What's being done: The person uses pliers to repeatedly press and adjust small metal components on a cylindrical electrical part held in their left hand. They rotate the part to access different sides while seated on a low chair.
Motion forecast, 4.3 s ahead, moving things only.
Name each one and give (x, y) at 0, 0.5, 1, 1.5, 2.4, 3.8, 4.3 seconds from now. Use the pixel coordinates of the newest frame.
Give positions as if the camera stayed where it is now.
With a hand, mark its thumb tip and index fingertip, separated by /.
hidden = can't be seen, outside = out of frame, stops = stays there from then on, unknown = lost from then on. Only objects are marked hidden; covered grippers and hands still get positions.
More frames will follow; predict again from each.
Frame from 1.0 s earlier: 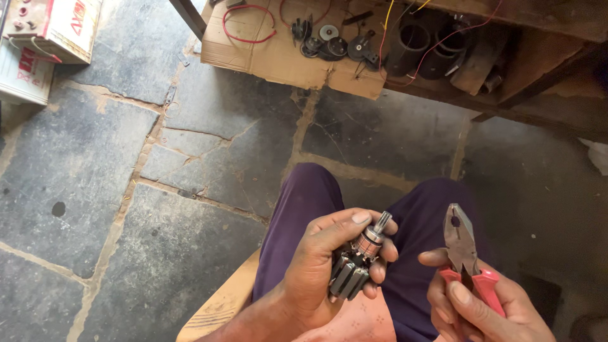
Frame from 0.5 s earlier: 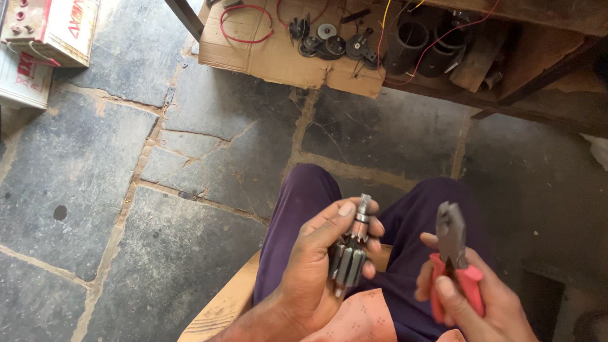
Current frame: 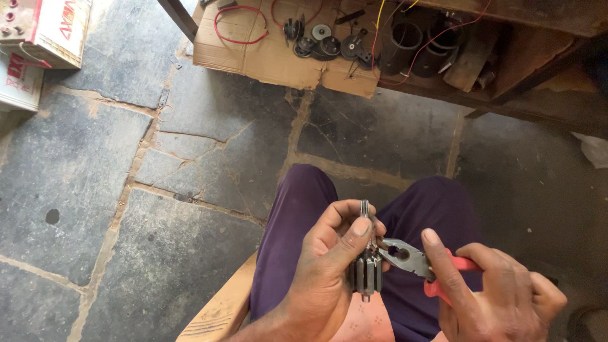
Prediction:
red-handled pliers: (432, 268) (432, 270) (421, 275) (420, 289) (424, 262) (427, 269) (424, 268)
left hand: (362, 218)/(372, 212) (373, 232)/(373, 218) (365, 225)/(371, 217) (368, 225)/(386, 229) (363, 221)/(374, 213) (349, 212)/(379, 220) (347, 221)/(378, 225)
right hand: (434, 273)/(435, 239) (439, 275)/(427, 243) (424, 287)/(422, 247) (427, 298)/(410, 256) (428, 268)/(426, 230) (429, 276)/(427, 245) (428, 266)/(421, 243)

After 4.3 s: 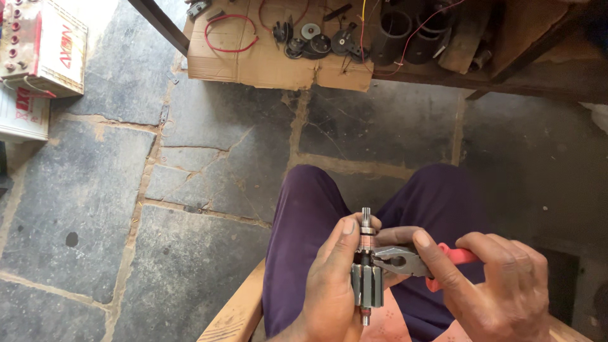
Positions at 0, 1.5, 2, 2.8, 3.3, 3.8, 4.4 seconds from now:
metal motor armature: (366, 268) (368, 265) (369, 267) (375, 271) (375, 277) (375, 285) (360, 266)
red-handled pliers: (427, 262) (447, 249) (435, 264) (436, 268) (436, 275) (430, 291) (446, 243)
left hand: (346, 223)/(377, 224) (348, 223)/(367, 221) (352, 227)/(371, 224) (362, 234)/(373, 228) (361, 240)/(372, 233) (360, 251)/(376, 249) (340, 224)/(365, 230)
right hand: (432, 259)/(421, 238) (426, 262)/(424, 217) (433, 266)/(430, 229) (443, 270)/(431, 238) (443, 267)/(424, 239) (440, 289)/(408, 250) (425, 260)/(423, 225)

